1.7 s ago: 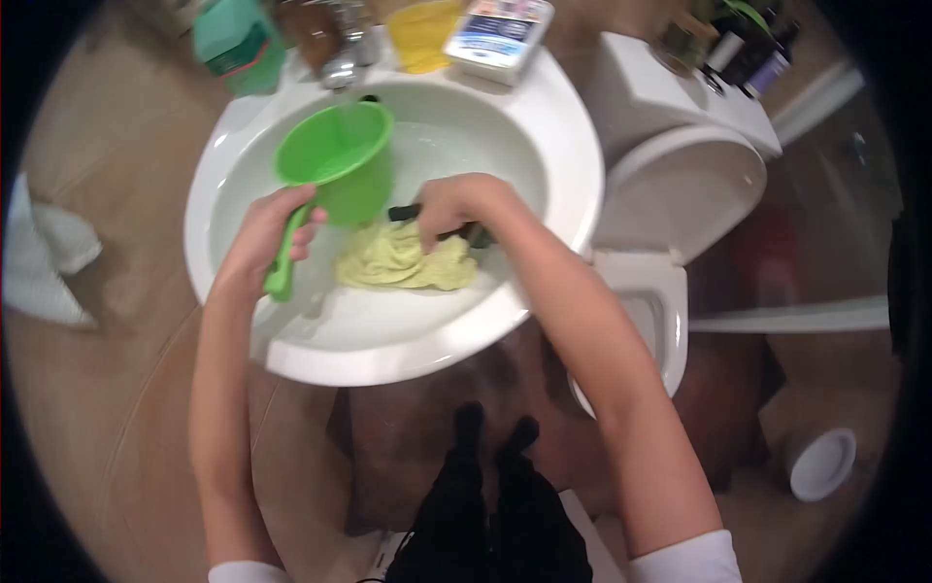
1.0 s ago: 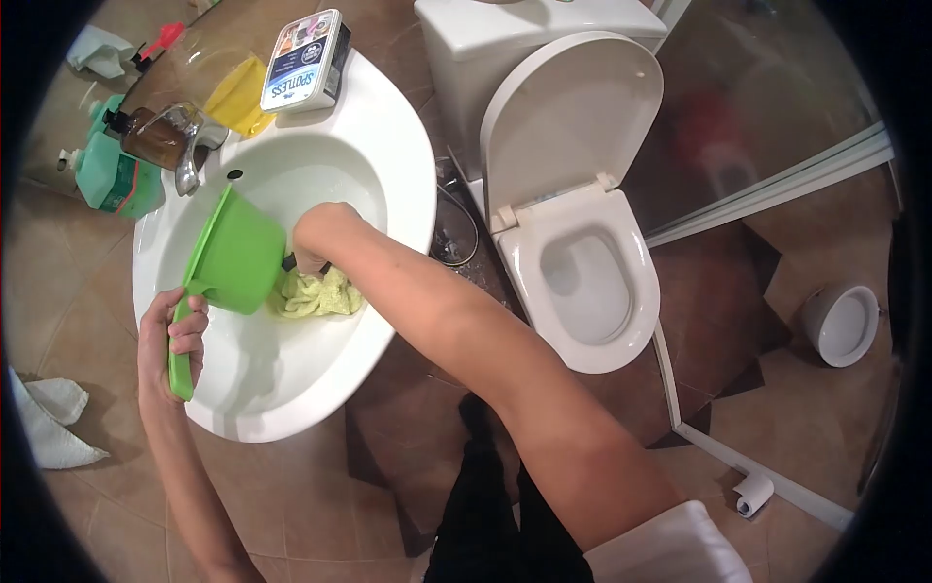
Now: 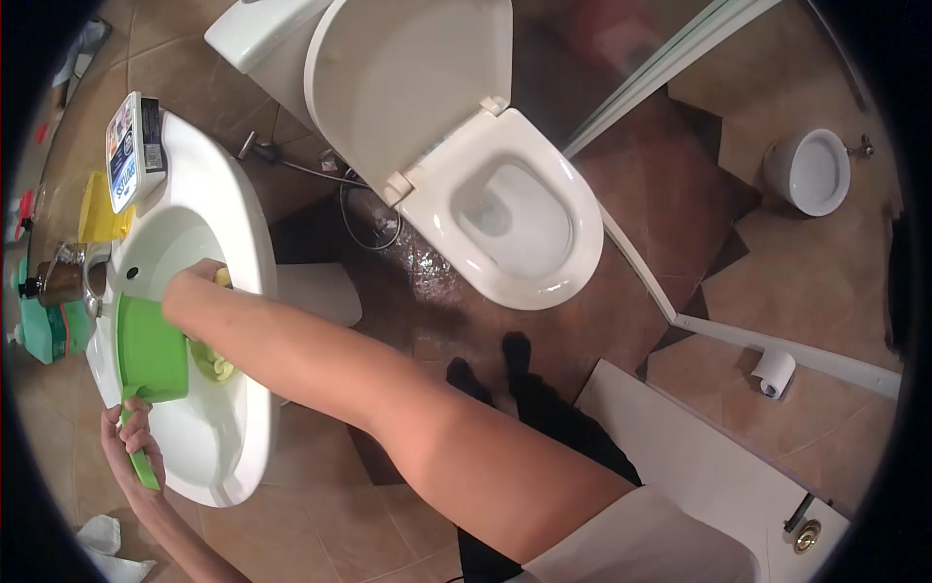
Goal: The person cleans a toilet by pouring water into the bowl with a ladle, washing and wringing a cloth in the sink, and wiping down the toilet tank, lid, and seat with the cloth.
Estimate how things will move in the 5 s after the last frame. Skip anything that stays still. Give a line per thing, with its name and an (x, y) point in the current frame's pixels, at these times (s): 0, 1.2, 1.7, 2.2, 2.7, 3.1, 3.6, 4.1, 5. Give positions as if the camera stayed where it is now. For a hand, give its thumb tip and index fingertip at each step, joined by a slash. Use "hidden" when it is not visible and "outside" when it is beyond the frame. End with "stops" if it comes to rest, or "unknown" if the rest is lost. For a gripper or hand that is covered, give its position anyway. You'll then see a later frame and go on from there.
green plastic ladle: (149, 350) (142, 347) (150, 351) (149, 379) (339, 291) (589, 225) (503, 125) (494, 57) (555, 109)
black scouring pad: hidden hidden hidden (173, 347) (511, 338) (606, 292) (561, 159) (582, 81) (610, 126)
left hand: (115, 404)/(127, 399) (117, 395)/(127, 388) (122, 396)/(131, 393) (135, 442)/(143, 436) (398, 453)/(333, 397) (588, 284)/(551, 261) (250, 109)/(252, 112) (360, 96)/(333, 59) (400, 191)/(409, 165)
right hand: (208, 335)/(204, 318) (207, 342)/(199, 320) (209, 343)/(200, 321) (199, 352)/(194, 322) (465, 351)/(439, 328) (591, 270)/(589, 255) (531, 159)/(534, 151) (547, 80)/(535, 83) (587, 141)/(581, 136)

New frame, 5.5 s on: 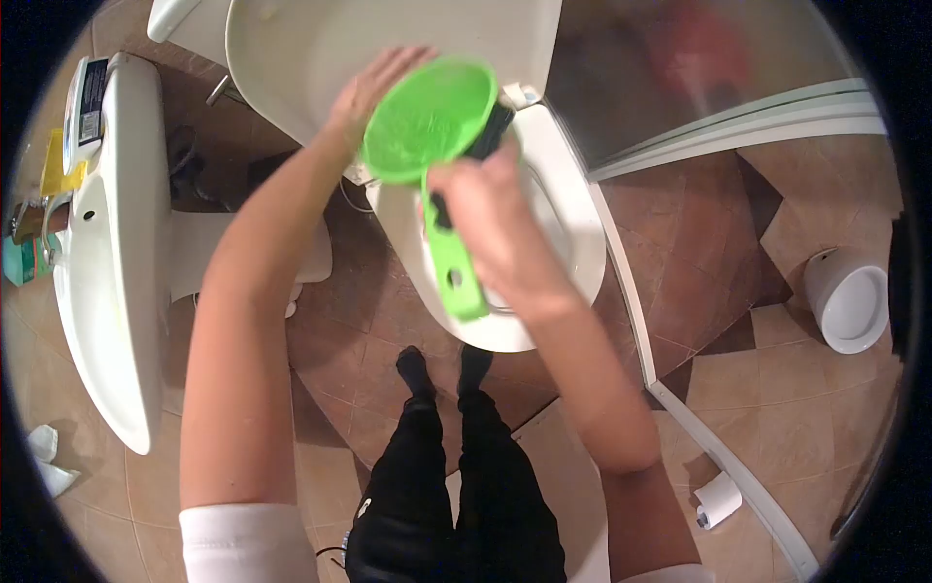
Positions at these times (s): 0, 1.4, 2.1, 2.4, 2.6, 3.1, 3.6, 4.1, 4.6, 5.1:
green plastic ladle: (430, 122) (422, 242) (605, 358) (645, 331) (638, 333) (564, 318) (581, 300) (557, 209) (515, 252) (446, 301)
black scouring pad: (484, 138) (512, 274) (624, 383) (663, 319) (671, 352) (566, 316) (650, 338) (624, 236) (595, 268) (530, 329)
left hand: (409, 105)/(436, 70) (393, 192)/(386, 153) (581, 313)/(564, 270) (585, 280)/(578, 239) (572, 308)/(571, 271) (529, 267)/(521, 273) (443, 240)/(439, 206) (436, 245)/(432, 201) (413, 248)/(387, 209) (478, 308)/(463, 297)
right hand: (442, 171)/(464, 137) (466, 307)/(491, 260) (595, 391)/(641, 366) (633, 338)/(676, 304) (639, 375)/(665, 325) (538, 339)/(580, 289) (621, 351)/(619, 326) (585, 242)/(592, 229) (555, 297)/(582, 238) (483, 354)/(517, 290)

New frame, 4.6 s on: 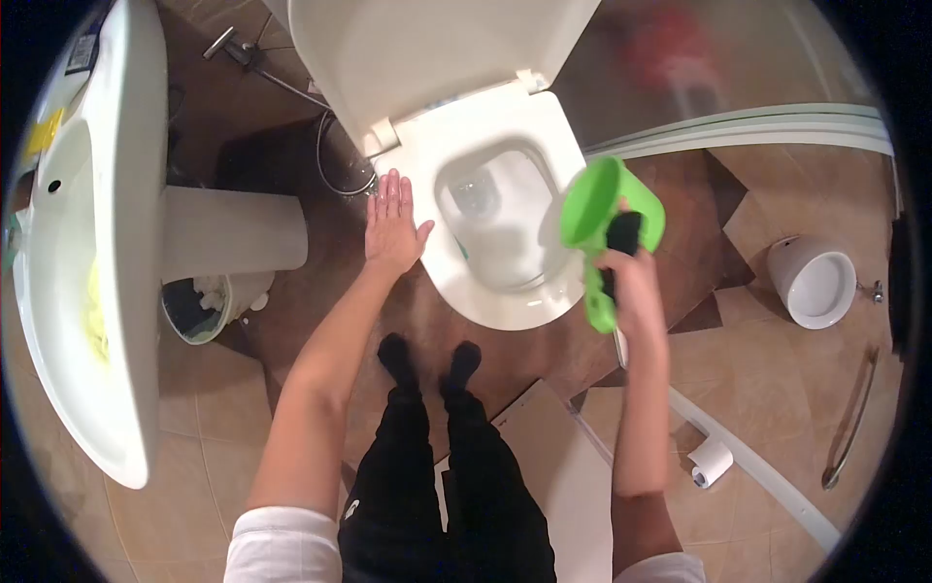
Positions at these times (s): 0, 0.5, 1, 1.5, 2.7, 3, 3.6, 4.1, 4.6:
green plastic ladle: (609, 207) (532, 255) (595, 296) (627, 320) hidden hidden hidden hidden hidden
yellow cloth: (96, 318) (96, 318) (96, 318) (96, 318) (107, 335) (60, 380) hidden (60, 302) (81, 277)
black scouring pad: (622, 238) (569, 293) (567, 318) (643, 361) (88, 256) (99, 245) hidden hidden hidden
yellow and green sponge: hidden hidden hidden (147, 186) (81, 271) (67, 297) hidden (32, 263) hidden
left hand: (428, 220)/(402, 178) (488, 283)/(470, 273) (455, 263)/(457, 230) (261, 334)/(252, 309) (76, 285)/(76, 281) (33, 346)/(32, 331) unknown
right hand: (602, 260)/(615, 209) (538, 317)/(561, 255) (566, 346)/(575, 290) (606, 368)/(661, 320) unknown

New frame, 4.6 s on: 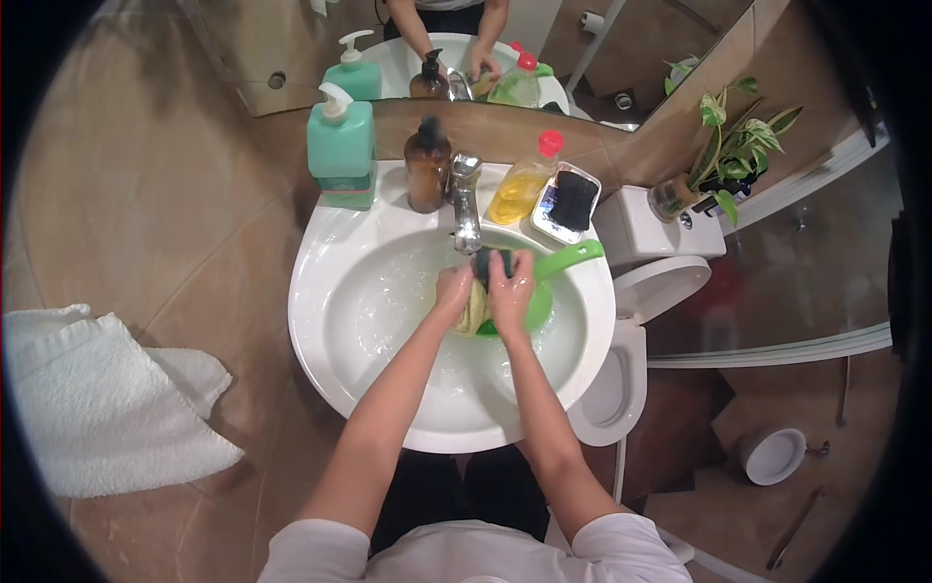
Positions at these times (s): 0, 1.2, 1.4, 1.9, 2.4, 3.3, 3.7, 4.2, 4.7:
green plastic ladle: (533, 303) (533, 303) (533, 303) (471, 323) (480, 348) (689, 369) (702, 452) (737, 395) hidden
yellow cloth: (473, 306) (464, 291) (453, 269) (408, 296) (386, 319) (444, 362) (482, 356) (481, 334) (508, 342)
yellow and green sponge: (495, 264) (379, 229) stops
left hand: (468, 264)/(473, 275) (464, 259)/(459, 272) (437, 252)/(434, 256) (378, 256)/(384, 258) (370, 286)/(370, 284) (467, 359)/(468, 343) (515, 357)/(489, 352) (514, 346)/(495, 337) (538, 352)/(520, 343)
right hand: (493, 256)/(507, 251) (468, 218)/(455, 183) (459, 280)/(462, 271) (466, 282)/(471, 261) (491, 382)/(502, 355) (648, 399)/(664, 374) (690, 470)/(696, 469) (742, 400)/(743, 398) (734, 403)/(737, 401)

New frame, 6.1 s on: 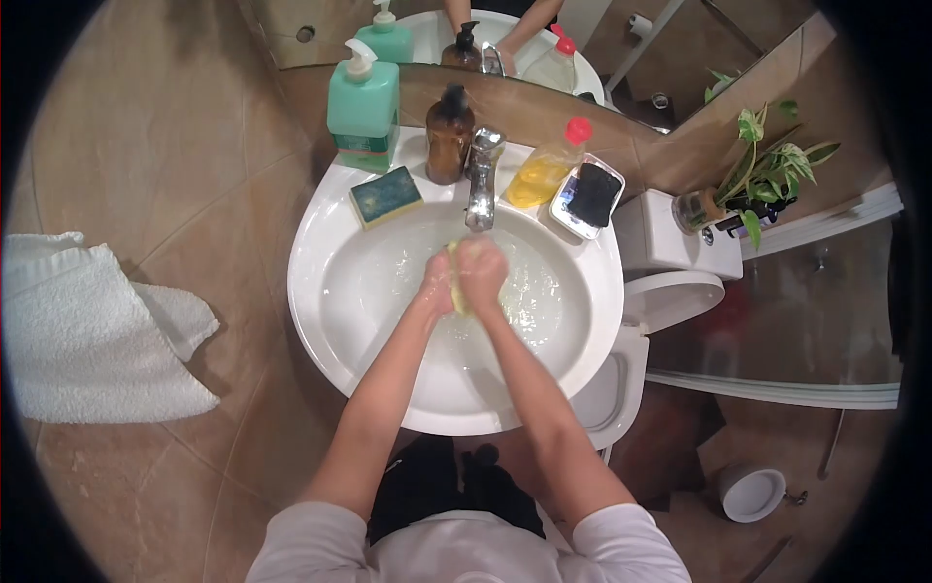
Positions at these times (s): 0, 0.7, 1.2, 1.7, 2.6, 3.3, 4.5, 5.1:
yellow cloth: (457, 280) (451, 279) (459, 264) (490, 258) (449, 267) (512, 303) (377, 330) (648, 351)
left hand: (453, 240)/(468, 244) (453, 238)/(468, 250) (442, 237)/(450, 251) (473, 222)/(466, 224) (447, 239)/(463, 243) (499, 261)/(493, 254) (416, 279)/(432, 287) (666, 293)/(657, 314)
right hand: (459, 241)/(465, 244) (456, 252)/(455, 258) (485, 228)/(468, 232) (496, 193)/(481, 147) (453, 286)/(472, 276) (560, 311)/(565, 272) (430, 359)/(435, 356) (643, 376)/(671, 335)

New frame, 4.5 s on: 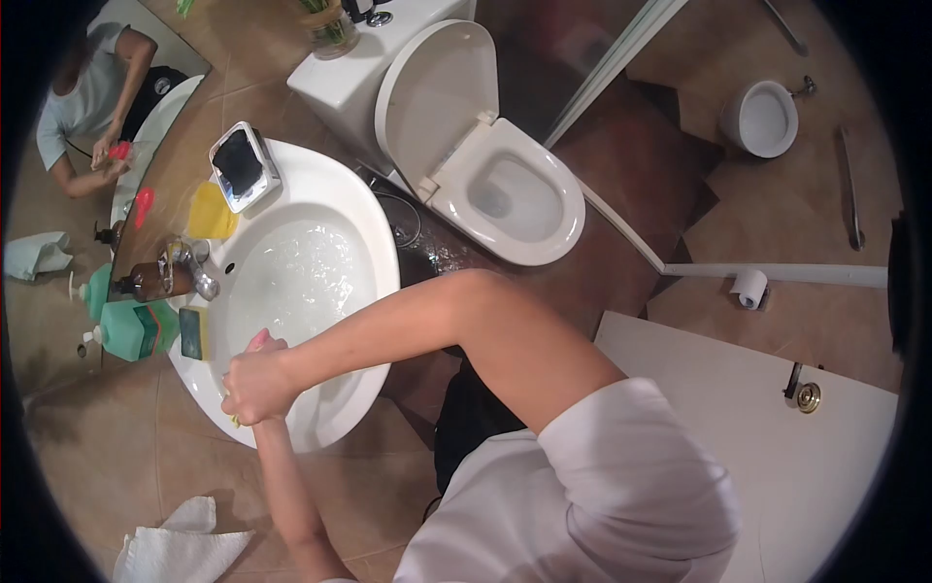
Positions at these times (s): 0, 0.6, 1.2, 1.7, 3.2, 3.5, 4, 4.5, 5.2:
yellow cloth: (237, 418) (321, 221) outside outside (393, 24) (400, 109) (439, 128) (486, 66) (464, 66)
white toilet lid: (437, 102) (437, 102) (453, 84) (502, 156) (509, 205) stops
left hand: (239, 355)/(255, 343) (256, 185)/(301, 184) (414, 100)/(399, 75) (521, 186)/(519, 148) (554, 246)/(559, 226) (548, 251)/(554, 234) (465, 183)/(422, 188) (474, 179)/(421, 189) (473, 190)/(421, 194)
right hand: (256, 406)/(255, 403) (339, 245)/(338, 170) outside outside (382, 46)/(371, 31) (419, 118)/(395, 122) (421, 152)/(424, 148) (497, 50)/(495, 58) (467, 43)/(461, 47)

